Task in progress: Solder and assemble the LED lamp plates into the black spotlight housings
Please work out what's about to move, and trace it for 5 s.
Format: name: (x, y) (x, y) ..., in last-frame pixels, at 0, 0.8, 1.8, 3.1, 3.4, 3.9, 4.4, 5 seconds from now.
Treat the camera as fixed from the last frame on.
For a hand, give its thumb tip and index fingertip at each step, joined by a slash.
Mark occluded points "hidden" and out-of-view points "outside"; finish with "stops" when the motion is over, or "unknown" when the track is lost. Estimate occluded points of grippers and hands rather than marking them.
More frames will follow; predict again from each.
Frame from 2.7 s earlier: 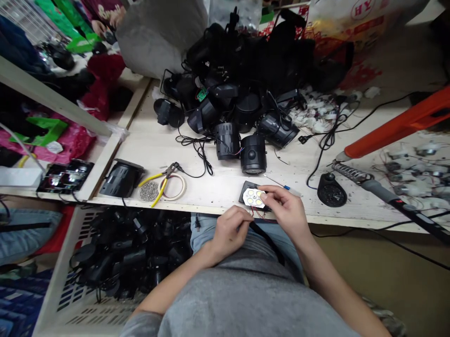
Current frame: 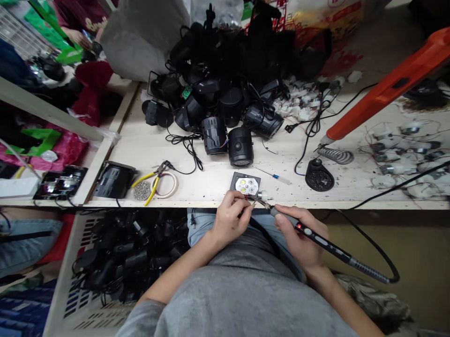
black and grey soldering iron: (309, 234) (307, 233) (321, 229) (299, 215) (265, 197) (264, 194) (266, 197) (265, 199)
left hand: (251, 204)/(251, 206) (250, 206)/(251, 209) (248, 211)/(248, 213) (241, 208)/(249, 207) (235, 210)/(249, 205) (237, 203)/(249, 200) (238, 200)/(239, 200) (219, 227)/(221, 199)
right hand: (277, 214)/(274, 209) (277, 214)/(273, 210) (298, 208)/(298, 196) (281, 211)/(284, 208) (259, 199)/(249, 192) (252, 194)/(247, 186) (250, 198)/(252, 190) (247, 200)/(249, 192)

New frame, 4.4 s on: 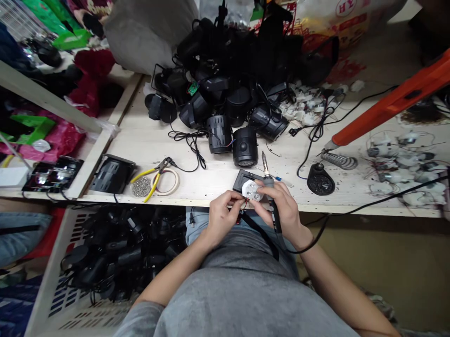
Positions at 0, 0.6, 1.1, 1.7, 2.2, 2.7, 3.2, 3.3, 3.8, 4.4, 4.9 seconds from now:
black and grey soldering iron: (272, 198) (272, 200) (303, 201) (275, 195) (273, 192) (268, 194) stops
white LED plate with wired driver board and cord: (251, 190) (250, 192) (272, 175) (252, 177) (252, 180) (248, 181) stops
left hand: (241, 200)/(242, 201) (223, 227)/(224, 199) (190, 162)/(189, 152) (199, 155)/(190, 168) (235, 198)/(234, 197) (245, 201)/(238, 202) (241, 207)/(250, 208) (243, 208)/(252, 211) (245, 198)/(242, 197) (249, 196)/(244, 196) (246, 193)/(244, 196)
right hand: (254, 199)/(257, 191) (251, 201)/(256, 193) (266, 189)/(286, 177) (252, 188)/(260, 178) (252, 189)/(258, 178) (247, 189)/(254, 180) (246, 191)/(252, 180) (247, 191)/(253, 179) (250, 192)/(251, 185) stops

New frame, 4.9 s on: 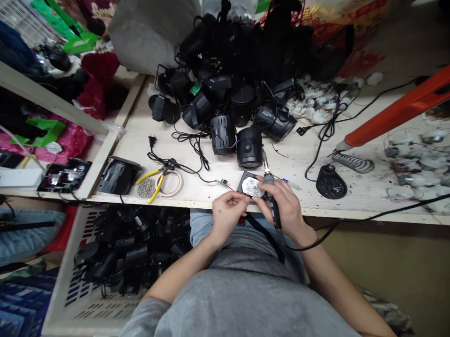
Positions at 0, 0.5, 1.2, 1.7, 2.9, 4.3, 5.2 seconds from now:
black and grey soldering iron: (273, 200) (311, 247) (310, 258) (309, 255) (310, 250) (316, 257) (304, 249)
right hand: (256, 197)/(256, 186) (285, 229)/(277, 210) (279, 230)/(271, 222) (278, 227)/(271, 219) (281, 225)/(273, 218) (287, 231)/(280, 224) (279, 227)/(272, 218)

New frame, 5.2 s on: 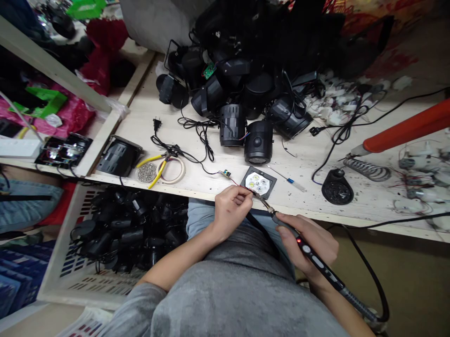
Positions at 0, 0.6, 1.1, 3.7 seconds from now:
black and grey soldering iron: (308, 251) (314, 259) (308, 251) (373, 182)
left hand: (249, 195)/(252, 197) (250, 194)/(252, 196) (250, 195)/(252, 196) (233, 189)/(236, 188)

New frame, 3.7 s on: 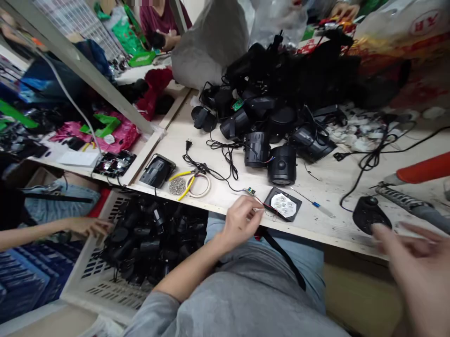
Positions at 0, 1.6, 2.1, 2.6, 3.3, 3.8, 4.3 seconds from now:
left hand: (259, 207)/(262, 207) outside (86, 143)/(73, 152) (107, 105)/(106, 106) (241, 86)/(240, 88) outside unknown

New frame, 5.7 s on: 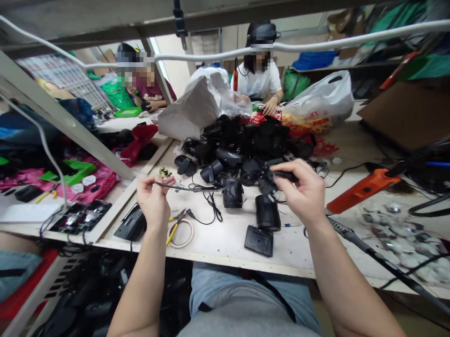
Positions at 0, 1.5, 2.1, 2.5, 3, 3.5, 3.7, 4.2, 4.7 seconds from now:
round LED lens module with wired driver board and cord: hidden (203, 194) (219, 193) (238, 201) (266, 245) stops
orange electric screwdriver: (362, 190) (362, 190) (362, 190) (362, 190) (362, 190) (362, 190) (362, 190) (362, 190) (354, 181)
left hand: (164, 173)/(155, 178) (183, 170)/(178, 179) (193, 153)/(187, 165) (227, 171)/(215, 172) (226, 219)/(226, 224) (253, 248)/(255, 240) (252, 249)/(252, 248) (255, 251)/(253, 255) (255, 249)/(248, 238)
right hand: (277, 177)/(270, 174) (252, 204)/(243, 200) (238, 208)/(231, 184) (226, 210)/(232, 188) (268, 256)/(259, 232) (264, 250)/(263, 224) (264, 251)/(261, 228) (299, 249)/(310, 228) (328, 185)/(367, 173)

